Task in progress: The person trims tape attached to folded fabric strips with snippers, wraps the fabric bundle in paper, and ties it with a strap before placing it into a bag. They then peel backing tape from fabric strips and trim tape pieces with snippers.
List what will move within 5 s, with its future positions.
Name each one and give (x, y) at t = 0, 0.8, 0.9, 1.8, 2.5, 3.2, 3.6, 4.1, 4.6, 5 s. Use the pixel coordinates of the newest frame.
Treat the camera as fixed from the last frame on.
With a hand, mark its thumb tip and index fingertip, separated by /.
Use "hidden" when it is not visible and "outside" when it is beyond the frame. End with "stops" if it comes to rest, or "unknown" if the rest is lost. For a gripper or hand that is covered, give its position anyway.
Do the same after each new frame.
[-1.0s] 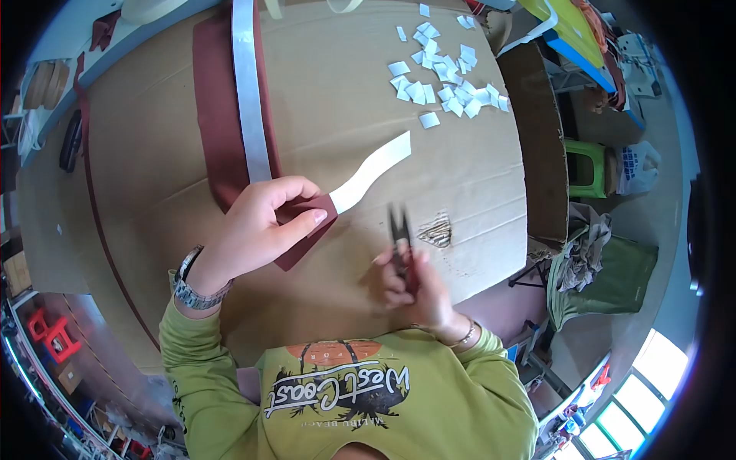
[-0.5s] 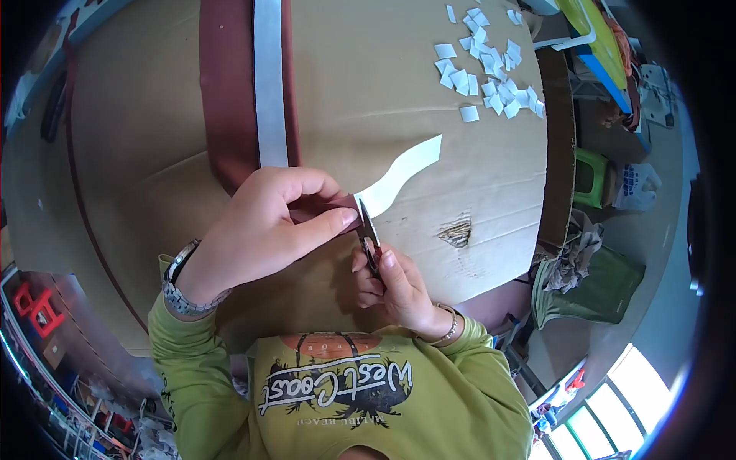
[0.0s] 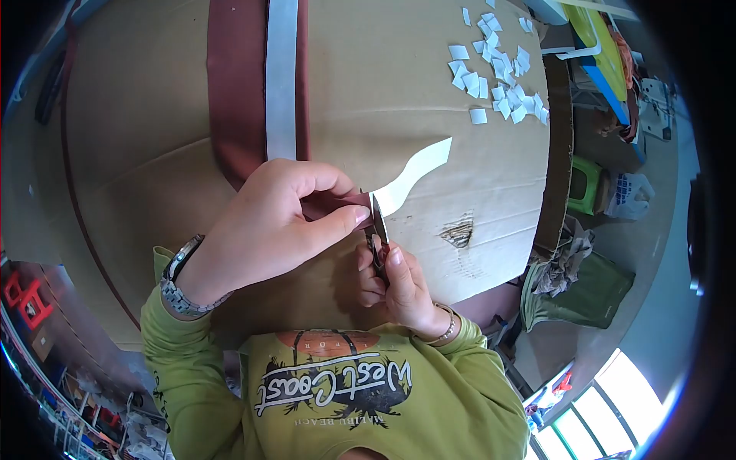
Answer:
red-handled thread snippers: (377, 238) (377, 229) (396, 225) (646, 349) outside outside outside outside (482, 440) (364, 290)
maroon fabric strip with white tape: (255, 119) (255, 121) (252, 117) (222, 217) (337, 452) (337, 452) (337, 452) (337, 452) (337, 452) (224, 223)
long white tape piece: (428, 143) (464, 100) stops
right hand: (387, 246)/(359, 264) (389, 239)/(364, 257) (407, 237)/(380, 249) (666, 355)/(669, 341) outside outside outside outside (437, 452)/(435, 451) (357, 286)/(365, 253)

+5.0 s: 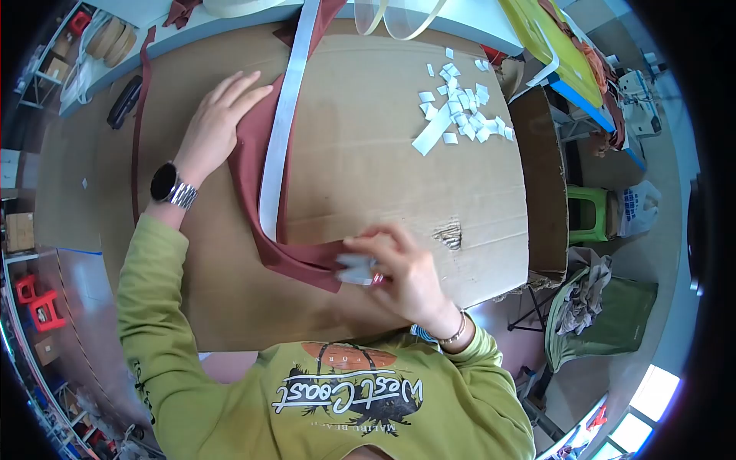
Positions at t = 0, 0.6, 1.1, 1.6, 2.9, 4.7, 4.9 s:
red-handled thread snippers: (361, 270) (344, 267) (450, 349) (530, 254) (419, 249) (319, 269) (318, 269)
maroon fabric strip with white tape: (260, 207) (242, 217) (328, 304) (404, 281) (383, 235) stops
maroon fabric strip with white tape: (308, 20) (275, 43) (254, 97) (286, 126) (265, 132) (259, 153) (259, 148)
left hand: (227, 115)/(264, 85) (208, 130)/(224, 118) (194, 236)/(199, 230) (282, 268)/(290, 261) (290, 250)/(290, 248) (296, 256)/(295, 254) (296, 254)/(295, 251)
right hand: (356, 270)/(359, 235) (358, 268)/(347, 248) (438, 356)/(433, 348) (511, 254)/(515, 246) (439, 243)/(398, 249) (322, 275)/(309, 286) (320, 276)/(310, 286)

